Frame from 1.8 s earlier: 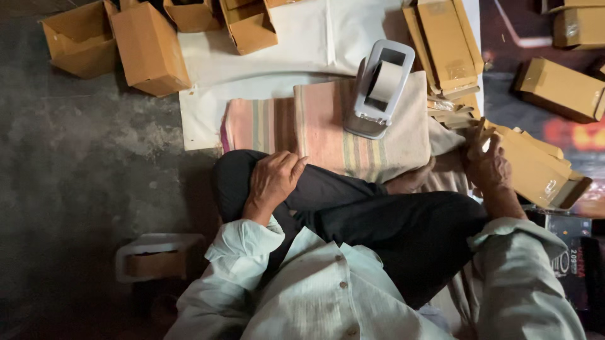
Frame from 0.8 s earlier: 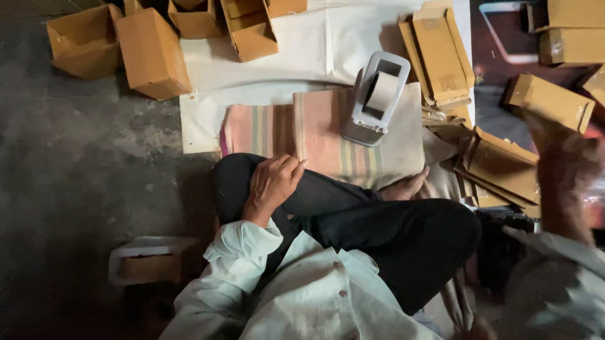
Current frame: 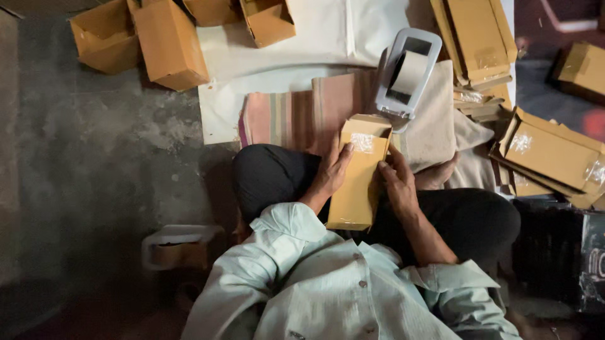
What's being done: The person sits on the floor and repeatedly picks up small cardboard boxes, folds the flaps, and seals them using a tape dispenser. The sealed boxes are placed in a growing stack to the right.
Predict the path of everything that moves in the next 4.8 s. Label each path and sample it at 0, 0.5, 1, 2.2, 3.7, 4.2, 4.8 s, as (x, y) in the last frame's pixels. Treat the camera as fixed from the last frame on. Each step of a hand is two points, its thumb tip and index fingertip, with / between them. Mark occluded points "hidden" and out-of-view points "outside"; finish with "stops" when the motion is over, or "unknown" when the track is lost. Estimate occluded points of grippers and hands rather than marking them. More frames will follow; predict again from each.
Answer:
small brown cardboard box: (359, 173) (373, 188) (376, 196) (372, 180) (379, 176) (383, 177) (375, 184)
left hand: (349, 144)/(345, 124) (358, 150)/(362, 145) (372, 165)/(373, 154) (378, 149)/(374, 127) (392, 136)/(382, 127) (389, 134)/(385, 131) (396, 121)/(396, 127)
right hand: (384, 163)/(390, 143) (400, 160)/(394, 160) (401, 160)/(396, 156) (408, 114)/(418, 111) (395, 140)/(406, 151) (395, 144)/(406, 146) (390, 143)/(389, 146)

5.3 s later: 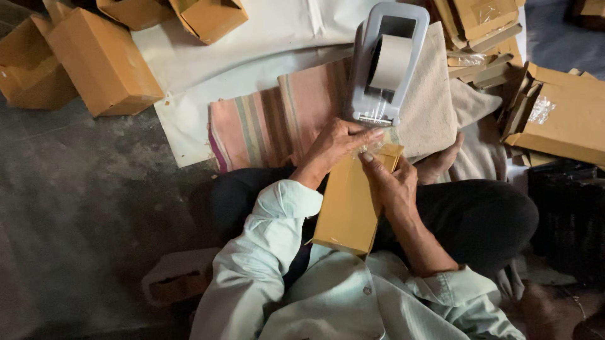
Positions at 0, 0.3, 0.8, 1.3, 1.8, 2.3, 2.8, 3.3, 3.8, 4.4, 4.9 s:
small brown cardboard box: (355, 198) (352, 192) (359, 226) (365, 225) (349, 229) (328, 222) outside hidden hidden hidden hidden
small brown cardboard box: (567, 115) (567, 115) (567, 115) (567, 115) (567, 115) (567, 115) (567, 115) (570, 122) (535, 137) (514, 124) (358, 174)
left hand: (378, 133)/(379, 133) (373, 133)/(373, 134) (365, 194)/(374, 168) (385, 235)/(350, 214) (382, 220)/(350, 199) (333, 189)/(306, 183) (292, 183)/(305, 176) (312, 185)/(305, 183) (316, 183)/(306, 184) (324, 190)/(319, 187) (326, 178)/(330, 163)
right hand: (368, 157)/(371, 150) (364, 157)/(366, 153) (352, 224)/(373, 202) (353, 233)/(364, 211) (337, 241)/(347, 216) (346, 243)/(355, 223) outside (484, 127)/(498, 129) (472, 151)/(501, 123) (506, 151)/(497, 136) (369, 221)/(382, 200)

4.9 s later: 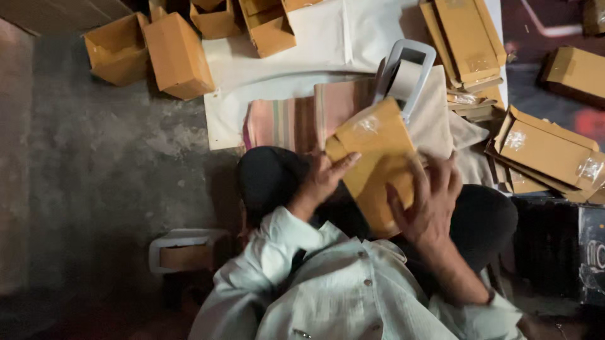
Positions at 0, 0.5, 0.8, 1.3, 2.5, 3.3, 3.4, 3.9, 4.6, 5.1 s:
small brown cardboard box: (378, 167) (370, 172) (370, 170) (388, 204) (380, 184) (382, 202) (381, 205) (379, 204) (370, 183) (375, 178)
left hand: (354, 161)/(358, 151) (362, 142)/(354, 117) (342, 134)/(348, 116) (349, 204)/(361, 177) (369, 160)/(344, 126) (354, 160)/(353, 152) (356, 162)/(361, 153) (374, 173)/(367, 165) (376, 158)/(373, 146) (384, 153)/(383, 144)
right hand: (393, 189)/(408, 161) (375, 162)/(387, 132) (374, 163)/(381, 131) (359, 191)/(347, 184) (381, 171)/(407, 142) (402, 166)/(400, 154) (401, 165)/(392, 160) (390, 177)/(390, 172) (405, 128)/(412, 131) (393, 116)/(395, 123)

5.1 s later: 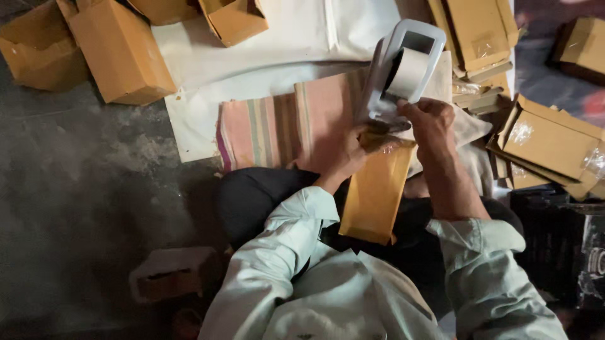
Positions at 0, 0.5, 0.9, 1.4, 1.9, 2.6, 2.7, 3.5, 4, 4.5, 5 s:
small brown cardboard box: (377, 189) (367, 187) (364, 192) (368, 189) (377, 191) (374, 196) (375, 196) (380, 201) (380, 222) (385, 273) (385, 255)
left hand: (387, 143)/(387, 131) (381, 133)/(382, 129) (378, 137)/(379, 136) (378, 130)/(377, 136) (382, 141)/(378, 134) (385, 127)/(388, 139) (385, 131)/(390, 139) (391, 139)/(386, 144) (372, 172)/(374, 169) (376, 240)/(370, 207) (385, 234)/(364, 218)
right hand: (400, 102)/(402, 109) (398, 138)/(396, 137) (390, 150)/(411, 151) (391, 150)/(413, 152) (389, 154)/(384, 150) (379, 169)/(382, 157) (378, 169)/(380, 159) (381, 168)/(378, 162) (370, 193)/(375, 179) (353, 237)/(373, 223) (351, 235)/(366, 213)

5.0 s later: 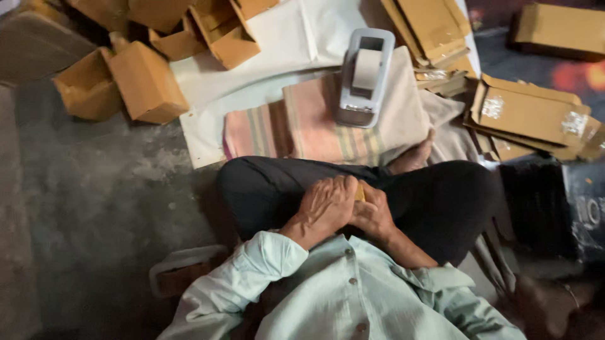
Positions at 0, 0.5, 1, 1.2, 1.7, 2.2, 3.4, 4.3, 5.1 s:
small brown cardboard box: (355, 200) (339, 203) (342, 190) (344, 189) (360, 197) outside outside hidden hidden
small brown cardboard box: (529, 113) (529, 113) (529, 113) (529, 113) (529, 113) (523, 108) (399, 151) (340, 194) (349, 206)
left hand: (364, 200)/(345, 190) (348, 175)/(329, 166) (327, 146)/(315, 152) (330, 149)/(316, 148) (345, 153)/(333, 127) (324, 151)/(322, 149) (370, 165)/(364, 144) (320, 152)/(320, 151) (354, 167)/(339, 155)
right hand: (341, 215)/(351, 194) (344, 212)/(360, 178) (344, 222)/(361, 161) (346, 219)/(362, 162) (379, 220)/(386, 216) (499, 95)/(505, 95) (446, 159)/(440, 156) (359, 149)/(357, 144) (366, 172)/(362, 165)

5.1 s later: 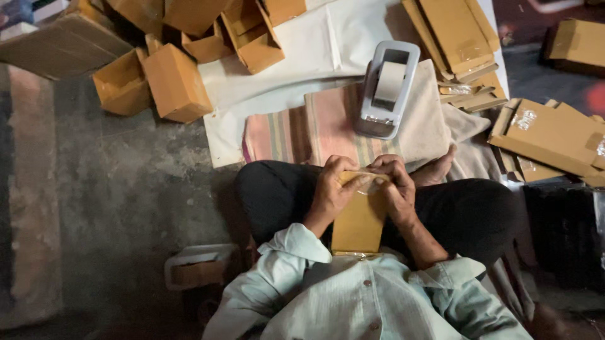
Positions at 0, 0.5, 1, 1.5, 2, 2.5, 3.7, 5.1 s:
small brown cardboard box: (359, 212) (354, 188) (355, 182) (358, 190) (349, 181) (343, 180) (352, 182) (347, 208)
left hand: (367, 175)/(353, 161) (366, 157)/(360, 142) (371, 150)/(362, 134) (375, 149)/(367, 135) (365, 143)/(365, 138) (357, 139)/(360, 137) (380, 139)/(374, 141) (362, 167)/(337, 154)
right hand: (379, 180)/(375, 172) (394, 125)/(397, 124) (376, 107)/(381, 115) (375, 140)/(373, 142) (376, 150)/(385, 152) (373, 146)/(386, 149) (364, 153)/(364, 153) (355, 221)/(363, 210)

